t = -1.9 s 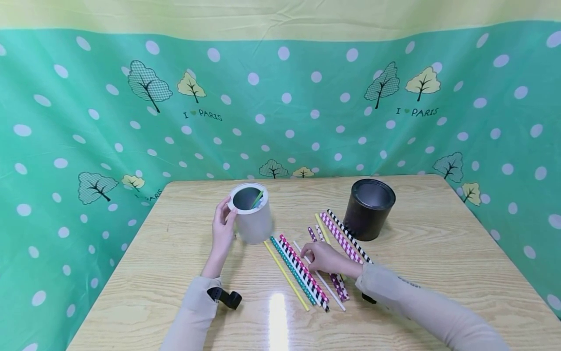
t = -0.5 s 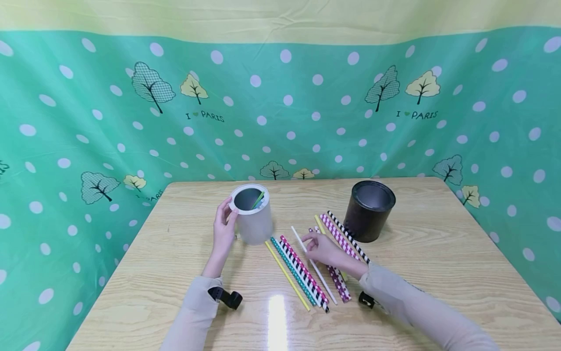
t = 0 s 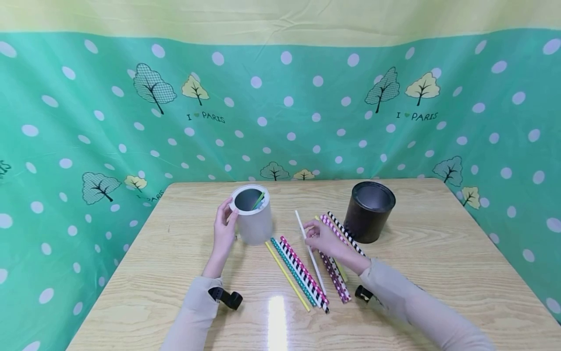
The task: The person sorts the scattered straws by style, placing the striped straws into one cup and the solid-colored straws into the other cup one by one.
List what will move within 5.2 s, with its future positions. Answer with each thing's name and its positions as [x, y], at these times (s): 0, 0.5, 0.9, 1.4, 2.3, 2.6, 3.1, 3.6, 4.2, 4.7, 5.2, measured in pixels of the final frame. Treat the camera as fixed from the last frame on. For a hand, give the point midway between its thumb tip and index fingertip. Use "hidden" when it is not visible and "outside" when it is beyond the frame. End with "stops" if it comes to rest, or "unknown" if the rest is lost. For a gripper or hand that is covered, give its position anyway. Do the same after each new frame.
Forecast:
white straw: [310, 253] [302, 228] [296, 206] [288, 194] [276, 181] [272, 183] [243, 205] hidden hidden hidden hidden
right hand: [301, 235] [297, 212] [294, 199] [287, 185] [275, 175] [270, 179] [269, 185] [276, 201] [278, 224] [276, 239] [275, 249]

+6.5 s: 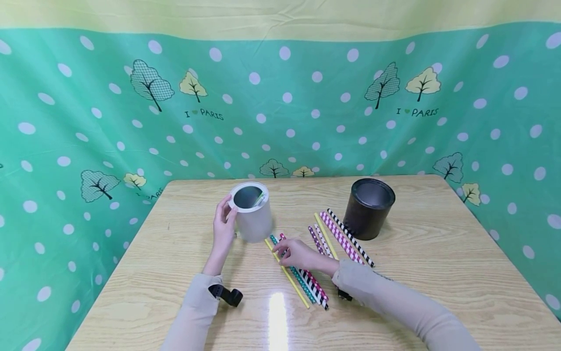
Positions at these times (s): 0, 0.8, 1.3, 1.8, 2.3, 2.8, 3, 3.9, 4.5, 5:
yellow straw: [287, 273] [286, 274] [283, 276] [282, 276] [283, 276] [280, 272] [280, 269] [282, 257] [279, 235] [278, 205]
right hand: [273, 260] [272, 266] [270, 269] [270, 268] [268, 269] [267, 264] [269, 261] [274, 248] [273, 227] [274, 202]

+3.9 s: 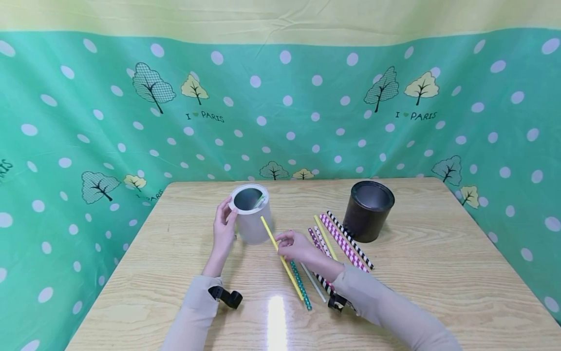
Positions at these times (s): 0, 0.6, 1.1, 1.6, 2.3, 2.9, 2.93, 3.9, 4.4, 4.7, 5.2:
yellow straw: [282, 258] [279, 236] [278, 207] [274, 192] [267, 183] [259, 202] stops
right hand: [274, 250] [273, 228] [275, 203] [271, 190] [263, 184] [267, 195] [268, 196] [282, 230] [286, 246] [290, 253] [293, 258]

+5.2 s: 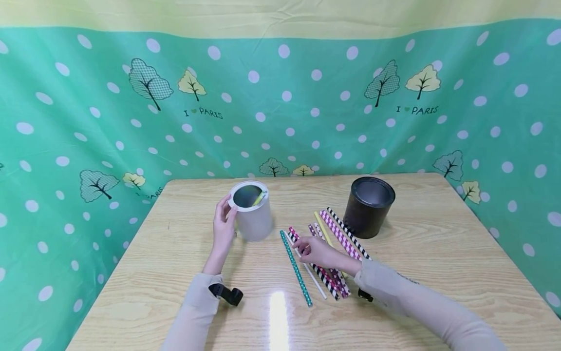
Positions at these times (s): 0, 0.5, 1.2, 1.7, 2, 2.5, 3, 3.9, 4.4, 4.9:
white straw: [306, 265] [306, 265] [305, 266] [303, 266] [303, 267] [303, 268] [301, 263] [298, 251] [295, 239] [291, 226]
right hand: [293, 255] [294, 256] [293, 259] [291, 261] [292, 261] [293, 263] [292, 257] [292, 242] [290, 230] [287, 218]

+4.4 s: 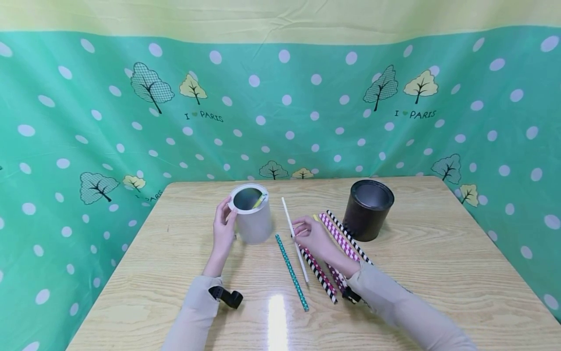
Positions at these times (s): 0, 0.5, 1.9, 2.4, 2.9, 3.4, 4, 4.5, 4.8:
white straw: [295, 241] [292, 228] [280, 178] [274, 176] [267, 179] [263, 199] hidden hidden hidden
left hand: [228, 204] [228, 205] [228, 205] [228, 204] [228, 204] [228, 204] [229, 205] [237, 211] [251, 220]
right hand: [290, 232] [287, 220] [272, 181] [268, 176] [262, 180] [270, 186] [294, 195] [325, 197] [344, 197]

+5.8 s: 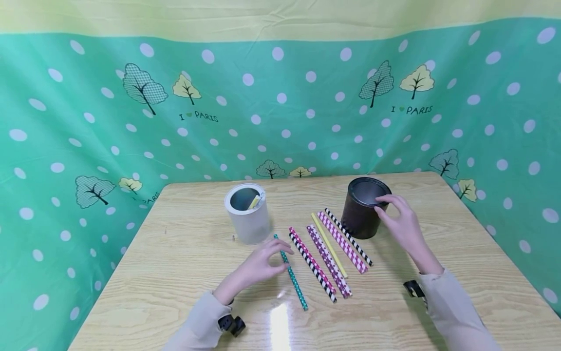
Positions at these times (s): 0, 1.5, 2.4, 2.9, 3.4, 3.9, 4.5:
teal polka-dot straw: [291, 272] [290, 271] [291, 273] [296, 264] [300, 237] [305, 215] [325, 196]
left hand: [287, 263] [287, 272] [288, 274] [292, 266] [297, 240] [303, 220] [325, 198]

